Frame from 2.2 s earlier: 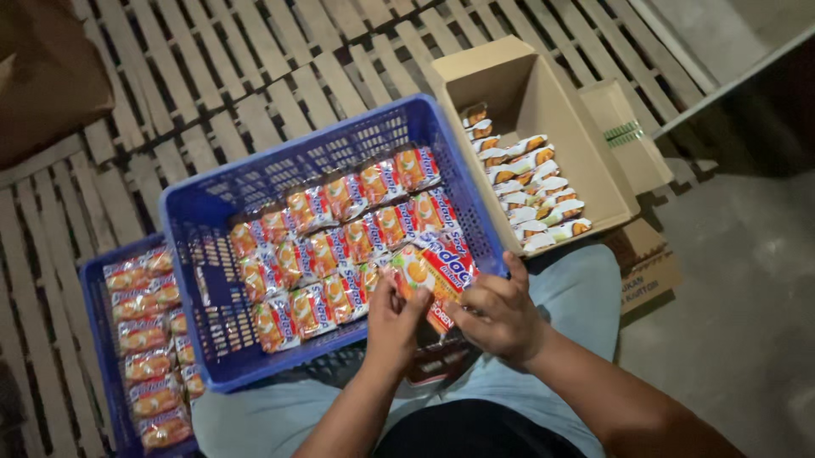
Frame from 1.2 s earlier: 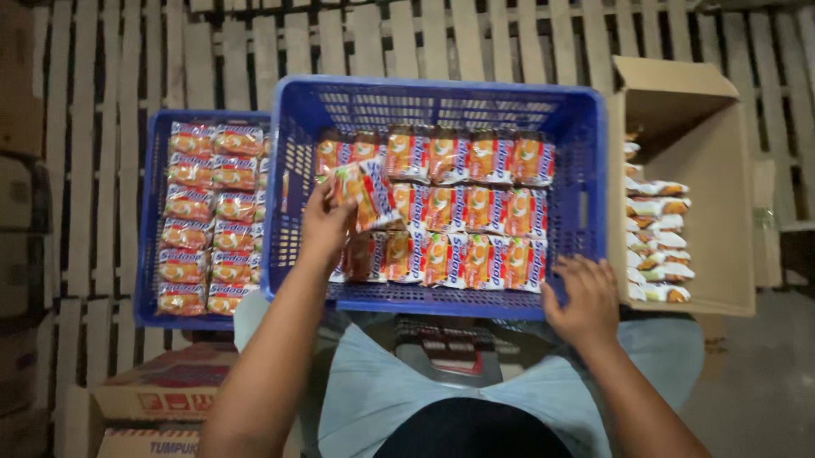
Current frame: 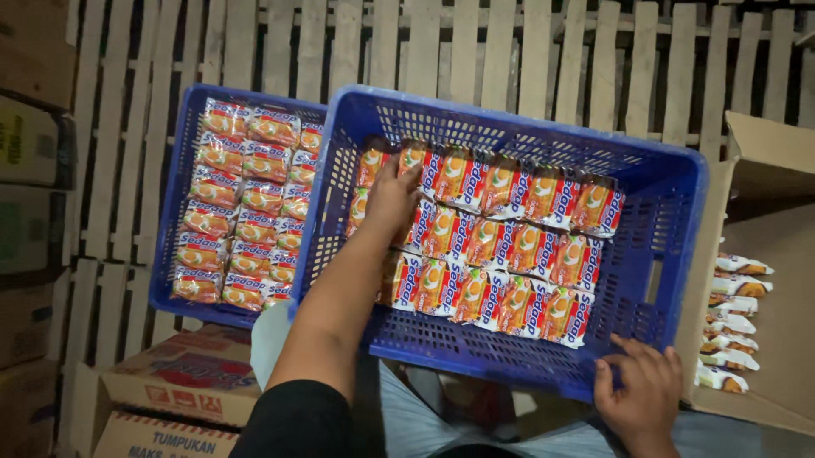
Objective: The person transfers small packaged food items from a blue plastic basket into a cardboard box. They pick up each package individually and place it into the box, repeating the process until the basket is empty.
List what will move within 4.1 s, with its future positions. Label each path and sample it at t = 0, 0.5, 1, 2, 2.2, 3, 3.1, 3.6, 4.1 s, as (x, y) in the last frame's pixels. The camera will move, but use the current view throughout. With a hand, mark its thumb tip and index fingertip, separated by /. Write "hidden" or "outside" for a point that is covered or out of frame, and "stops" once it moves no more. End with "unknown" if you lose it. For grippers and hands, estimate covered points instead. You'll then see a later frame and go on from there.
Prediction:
Sedaap noodle packet: (744, 266) (744, 266) (744, 266) (762, 266) (703, 253) outside outside (695, 451) (561, 403)
left hand: (419, 185)/(402, 155) (434, 209)/(428, 175) (486, 363)/(476, 329) (455, 330)/(447, 319) (457, 332)/(456, 326) (467, 341)/(462, 330) (475, 345)/(471, 329) (585, 427)/(583, 373) (531, 408)/(529, 360)
right hand: (603, 361)/(605, 367) (597, 362)/(602, 359) (585, 364)/(593, 355) (787, 297)/(757, 275) (735, 277)/(722, 265) outside outside outside outside

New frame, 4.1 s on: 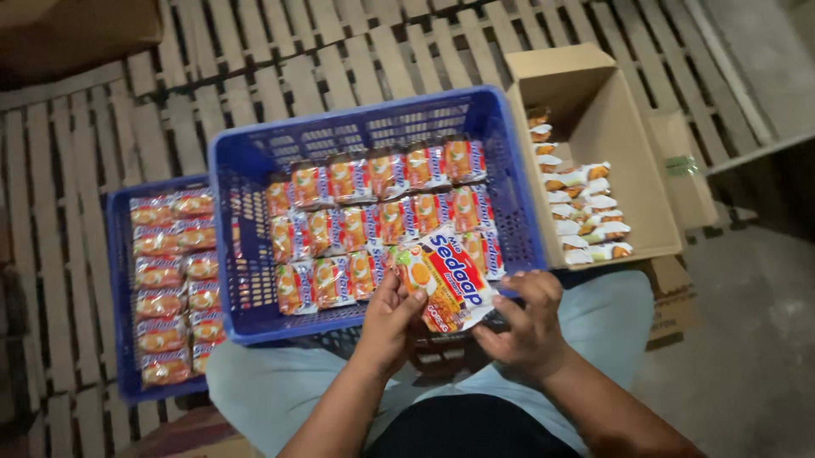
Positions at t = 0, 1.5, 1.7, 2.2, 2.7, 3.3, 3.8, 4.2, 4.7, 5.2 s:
Sedaap noodle packet: (444, 281) (277, 181) (279, 180) (283, 185) (277, 185) (279, 192) stops
Sedaap noodle packet: (581, 176) (581, 176) (581, 176) (581, 176) (581, 176) (581, 176) (581, 176) (581, 176) (558, 170) (602, 150)
left hand: (423, 293)/(420, 266) (272, 191)/(259, 179) (287, 198)/(278, 174) (296, 208)/(281, 174) (302, 206)/(284, 172) (405, 288)/(403, 275) (409, 289)/(402, 284) (406, 289)/(398, 292) (403, 287)/(396, 289) (409, 288)/(402, 282)
right hand: (475, 319)/(498, 302) (494, 269)/(495, 260) (493, 268)/(494, 259) (495, 268)/(495, 262) (494, 268)/(496, 261) (489, 271)/(491, 262) (495, 266)/(495, 264) (601, 191)/(595, 181) (574, 175)/(565, 162) (629, 174)/(618, 159)

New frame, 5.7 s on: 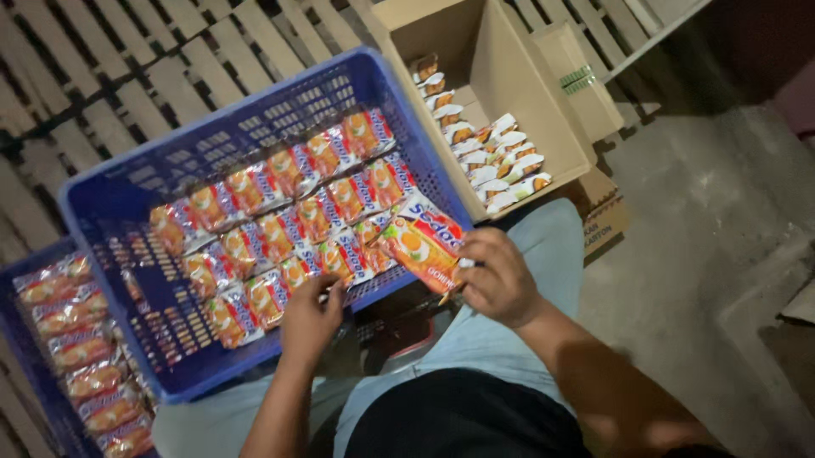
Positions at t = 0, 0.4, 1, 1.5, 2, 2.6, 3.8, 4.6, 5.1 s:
Sedaap noodle packet: (427, 242) (404, 287) (350, 237) (382, 182) (388, 175) stops
Sedaap noodle packet: (499, 129) (499, 129) (499, 129) (499, 129) (499, 129) (499, 129) (493, 118) (523, 103) (447, 214)
left hand: (341, 286)/(340, 281) (393, 329)/(365, 285) (341, 256)/(310, 234) (382, 193)/(363, 181) (390, 203)/(380, 175) (390, 237)/(383, 218) (318, 320)/(310, 303) (342, 263)/(343, 258) (430, 255)/(397, 205)
right hand: (458, 280)/(457, 274) (424, 328)/(431, 324) (448, 247)/(471, 211) (443, 253)/(467, 207) (447, 255)/(471, 209) (448, 252)/(470, 209) (499, 142)/(482, 121) (545, 112)/(537, 119) (468, 250)/(475, 253)

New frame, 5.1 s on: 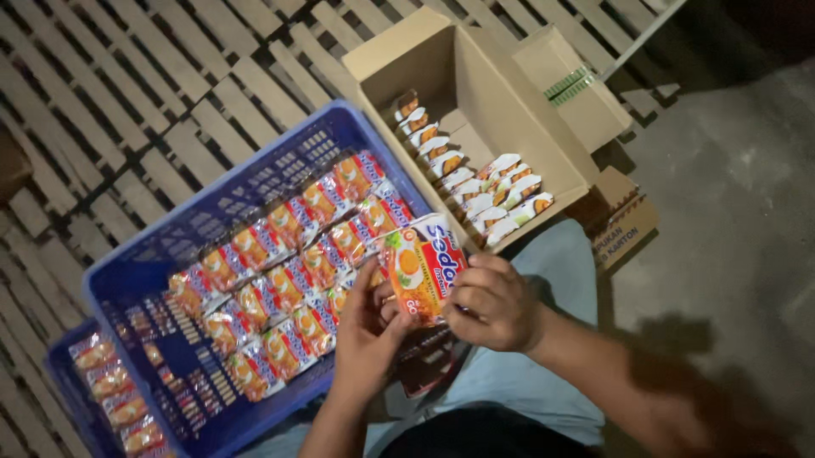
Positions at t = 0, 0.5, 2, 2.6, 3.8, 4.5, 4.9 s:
Sedaap noodle packet: (422, 268) (329, 306) (352, 232) (351, 241) stops
Sedaap noodle packet: (499, 168) (499, 168) (499, 168) (499, 168) (487, 168) (501, 182) (418, 299)
left hand: (408, 315)/(375, 261) (328, 335)/(293, 313) (363, 262)/(344, 228) (380, 334)/(370, 316) (367, 322)/(345, 300) (351, 297)/(336, 285) (381, 334)/(370, 303)
right hand: (442, 309)/(451, 311) (400, 281)/(405, 248) (405, 258)/(411, 249) (411, 264)/(417, 257) (501, 177)/(486, 166) (538, 205)/(525, 182) (463, 337)/(468, 341)

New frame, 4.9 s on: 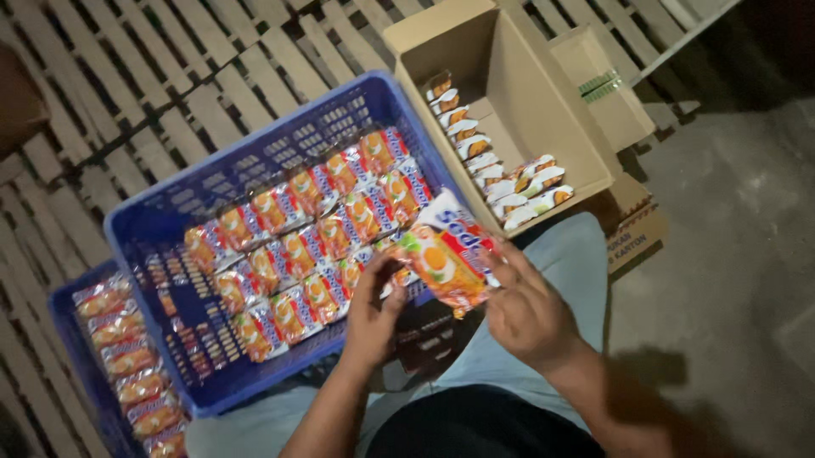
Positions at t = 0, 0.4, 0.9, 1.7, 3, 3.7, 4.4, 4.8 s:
Sedaap noodle packet: (448, 252) (382, 299) (310, 312) (327, 235) (338, 228) (331, 233) stops
left hand: (402, 290)/(393, 261) (381, 314)/(360, 294) (306, 323)/(291, 303) (320, 246)/(295, 233) (334, 266)/(322, 223) (390, 299)/(373, 311) (375, 318)/(360, 318) (372, 327)/(360, 322)
right hand: (488, 291)/(493, 296) (417, 328)/(417, 329) (419, 252)/(427, 242) (427, 247)/(433, 245) (432, 245)/(437, 244) (428, 245)/(432, 242) (430, 253)/(429, 246) (532, 198)/(525, 206)

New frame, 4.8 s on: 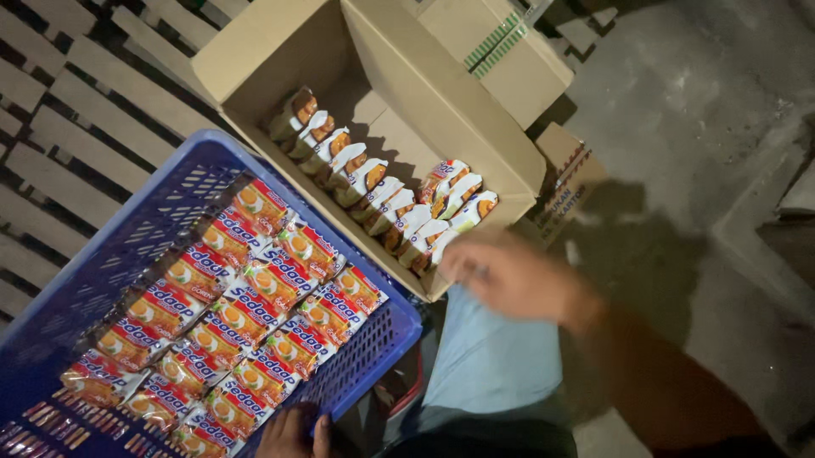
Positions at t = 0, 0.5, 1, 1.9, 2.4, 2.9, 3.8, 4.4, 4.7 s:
Sedaap noodle packet: (442, 179) (437, 187) (434, 205) (335, 452) (286, 454) (211, 446) (195, 375) (204, 354) (191, 367)
left hand: (326, 417)/(312, 408) (325, 412)/(310, 402) (325, 411)/(318, 406) outside/(279, 440) outside outside/(184, 447) (229, 402)/(184, 375) (230, 375)/(184, 353) (223, 385)/(175, 366)
right hand: (455, 270)/(450, 278) (466, 188)/(444, 183) (472, 227)/(471, 229) outside/(383, 440) (368, 421)/(354, 374) (352, 332)/(352, 315) (374, 320)/(375, 319) (360, 333)/(362, 328) (366, 330)/(366, 326)

